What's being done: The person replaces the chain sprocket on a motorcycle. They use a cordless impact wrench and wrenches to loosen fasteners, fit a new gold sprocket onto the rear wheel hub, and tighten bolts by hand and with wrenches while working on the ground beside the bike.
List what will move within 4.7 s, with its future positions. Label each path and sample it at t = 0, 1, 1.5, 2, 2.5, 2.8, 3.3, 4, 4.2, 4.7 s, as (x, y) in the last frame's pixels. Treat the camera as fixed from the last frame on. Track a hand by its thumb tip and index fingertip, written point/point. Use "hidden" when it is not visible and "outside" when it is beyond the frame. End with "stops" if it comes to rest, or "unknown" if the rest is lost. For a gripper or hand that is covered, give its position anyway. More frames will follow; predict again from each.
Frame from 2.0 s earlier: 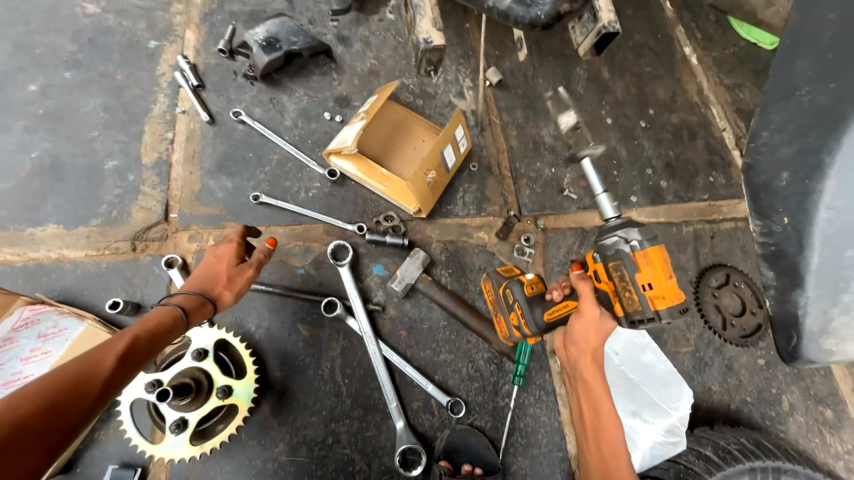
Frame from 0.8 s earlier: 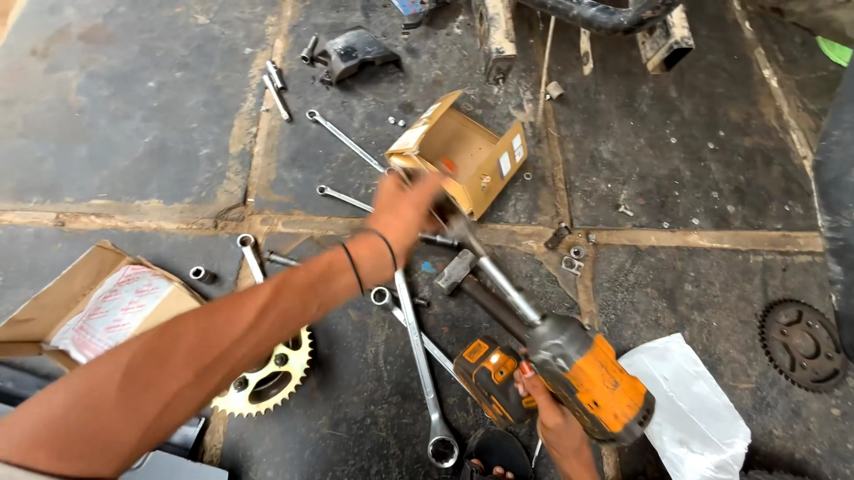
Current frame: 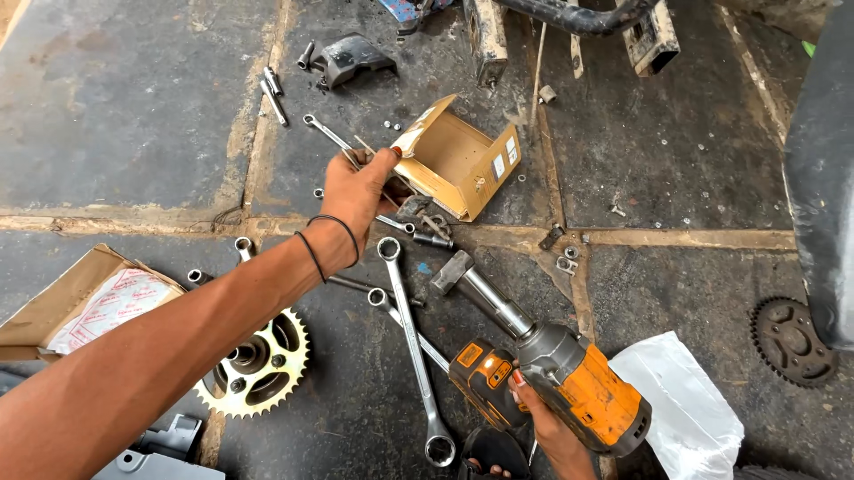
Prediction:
orange cordless impact wrench: (560, 384) (550, 384) (539, 380) (534, 381) (536, 396) (545, 387) (689, 278) (717, 242) (717, 224) (678, 180)
long chrome socket: (496, 303) (493, 301) (487, 294) (484, 297) (473, 307) (494, 300) (703, 178) (703, 148) (686, 139) (664, 93)
metal chain adjuster bracket: (394, 191) (416, 211) (426, 232) (426, 231) (426, 234) (438, 238) (672, 109) (668, 76) (659, 73) (640, 38)
left hand: (392, 149)/(387, 161) (424, 182)/(415, 188) (434, 207)/(423, 207) (438, 221)/(429, 216) (439, 229)/(431, 228) (446, 216)/(429, 222) (284, 219)/(264, 184) (240, 231)/(227, 195) (218, 229)/(204, 195) (209, 228)/(193, 194)
right hand: (519, 385)/(521, 374) (514, 379)/(509, 363) (507, 375)/(500, 360) (504, 377)/(498, 362) (499, 384)/(501, 377) (510, 379)/(510, 364) (661, 264)/(663, 259) (682, 236)/(688, 233) (683, 230)/(717, 219) (649, 169)/(658, 169)

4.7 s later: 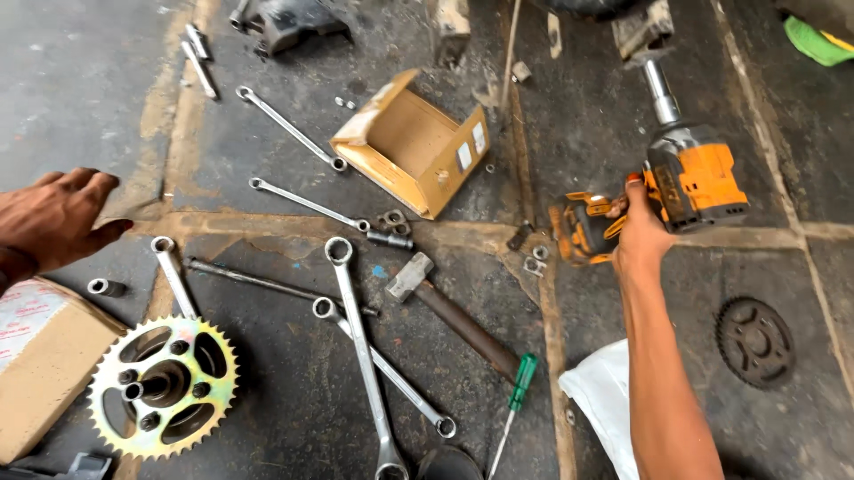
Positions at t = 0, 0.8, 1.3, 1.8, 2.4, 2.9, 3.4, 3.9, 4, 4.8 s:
orange cordless impact wrench: (664, 193) (643, 194) (640, 201) (654, 248) (544, 284) (530, 285) (520, 286) stops
long chrome socket: (659, 92) (670, 94) (666, 101) (664, 108) (664, 108) (664, 108) (658, 106) (587, 237) (596, 227) (677, 134)
metal chain adjuster bracket: (643, 32) (660, 44) (654, 43) (654, 68) stops
left hand: (130, 225)/(108, 183) (119, 224)/(96, 180) (119, 225)/(95, 181) (126, 225)/(105, 181) (151, 229)/(130, 187) (156, 224)/(138, 184) (206, 225)/(202, 180) (205, 266)/(207, 220) (215, 272)/(215, 226) (220, 279)/(221, 238)
right hand: (635, 178)/(645, 177) (623, 176)/(623, 179) (622, 184)/(623, 184) (632, 227)/(637, 227) (514, 292)/(526, 286) (513, 309)/(523, 289) (672, 117)/(653, 129) (604, 251)/(594, 256) (570, 292)/(578, 282) (669, 143)/(692, 128)

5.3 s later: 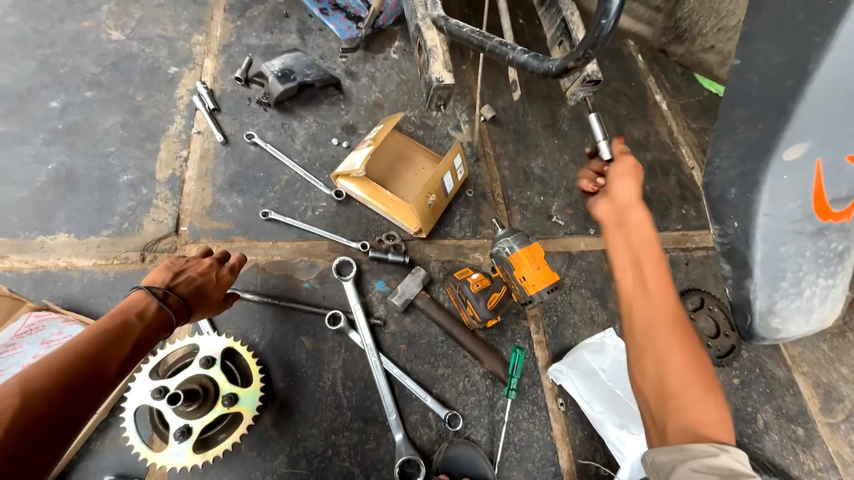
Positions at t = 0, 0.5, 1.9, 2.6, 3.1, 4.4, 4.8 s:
orange cordless impact wrench: (507, 277) (507, 277) (511, 278) (462, 358) (254, 176) (39, 150) (39, 150)
long chrome socket: (599, 136) (603, 124) hidden (518, 303) stops
left hand: (237, 296)/(238, 258) (241, 295)/(240, 256) (254, 312)/(258, 273) (433, 406)/(484, 331) (279, 210)/(223, 144) (187, 287)/(175, 259) (230, 367)/(214, 336)
right hand: (611, 133)/(599, 151) (614, 123)/(594, 133) (499, 311)/(519, 282) (449, 365)/(452, 338) (446, 322)/(460, 295) (432, 365)/(437, 340) (426, 376)/(430, 352)

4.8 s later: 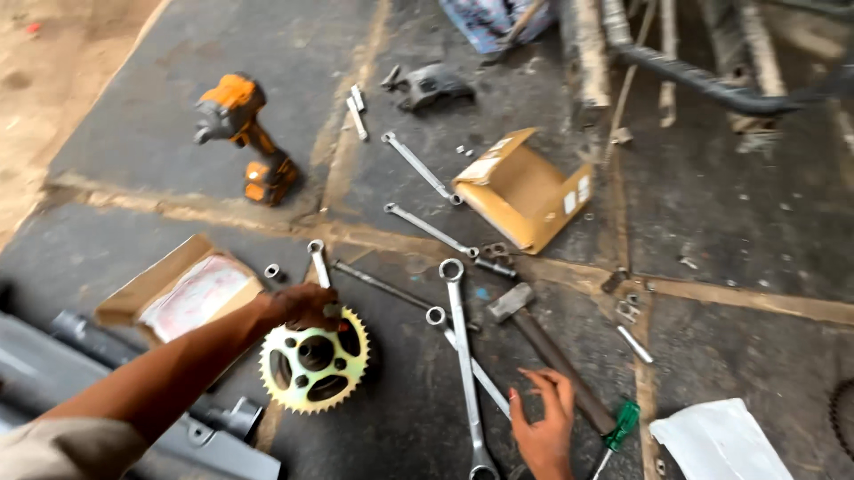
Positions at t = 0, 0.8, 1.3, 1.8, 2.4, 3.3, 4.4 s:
gold sprocket with hub: (315, 356) (347, 391) (511, 373) (681, 292) (666, 220) (637, 159) (624, 39)
left hand: (345, 333)/(337, 303) (354, 392)/(352, 360) (521, 282)/(450, 274) (558, 214)/(565, 230) (600, 194)/(613, 237) (557, 159)/(570, 182) (555, 94)/(566, 106)
right hand: (513, 393)/(522, 370) (388, 445)/(413, 369) (530, 351)/(534, 315) (644, 291)/(690, 248) (678, 274)/(696, 247) (682, 191)/(685, 187) (640, 101)/(688, 81)

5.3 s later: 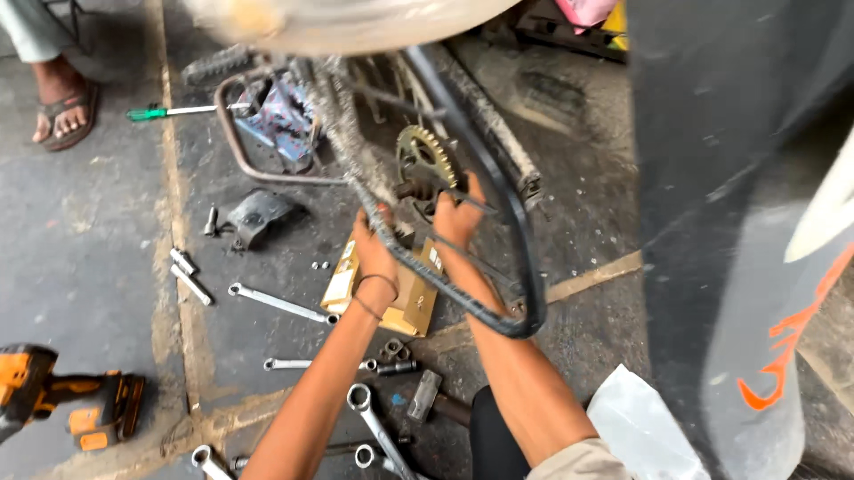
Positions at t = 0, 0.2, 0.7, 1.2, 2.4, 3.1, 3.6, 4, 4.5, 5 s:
gold sprocket with hub: (427, 167) (431, 178) (427, 177) (431, 173) (429, 184) (427, 183) (432, 180) (433, 192) (417, 193) (402, 196)
left hand: (386, 212)/(380, 206) (384, 213)/(386, 211) (364, 196)/(390, 202) (355, 189)/(394, 190) (380, 219)/(366, 207) (372, 208)/(366, 197) (365, 221)/(363, 194) (370, 222)/(367, 198) (373, 207)/(368, 201) (361, 214)/(365, 218)
right hand: (448, 195)/(461, 173) (446, 199)/(457, 186) (439, 202)/(460, 188) (449, 201)/(484, 174) (439, 207)/(464, 173) (463, 169)/(447, 171) (462, 178)/(442, 185) (461, 186)/(442, 189) (459, 188)/(449, 197) (445, 204)/(440, 196)

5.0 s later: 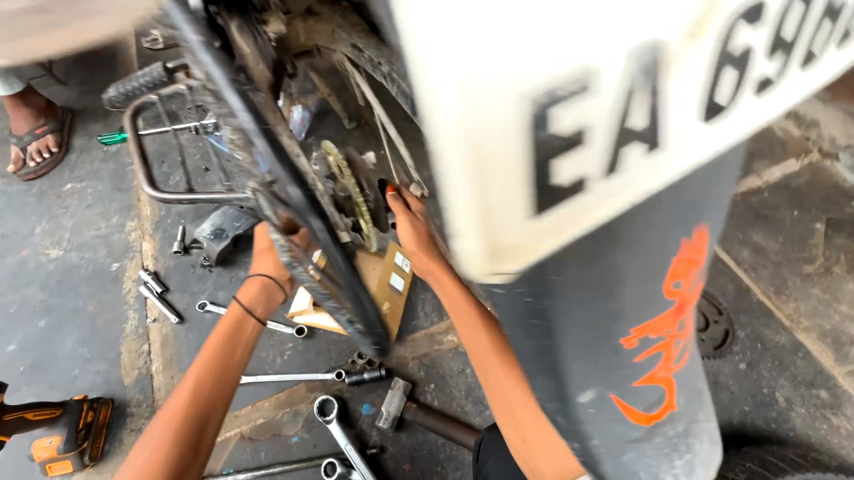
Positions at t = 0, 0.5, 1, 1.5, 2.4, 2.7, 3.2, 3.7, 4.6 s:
gold sprocket with hub: (347, 196) (342, 191) (355, 179) (341, 179) (353, 190) (348, 181) (346, 187) (352, 189) (352, 184)
wooden-handled hammer: (430, 420) (430, 420) (427, 387) (462, 249) (458, 222) (460, 212) (439, 214) (433, 209) (433, 208)
left hand: (303, 220)/(308, 223) (310, 223)/(304, 213) (337, 226)/(310, 194) (329, 225)/(313, 193) (336, 219)/(319, 200) (330, 214)/(314, 193) (321, 230)/(307, 210) (319, 233)/(295, 192) (324, 231)/(309, 206)
right hand: (390, 199)/(388, 192) (423, 404)/(434, 361) (417, 396)/(424, 380) (433, 194)/(429, 208) (434, 176)/(421, 197) (434, 174)/(426, 205) (422, 173)/(412, 195) (411, 168)/(405, 194) (406, 176)/(400, 197)

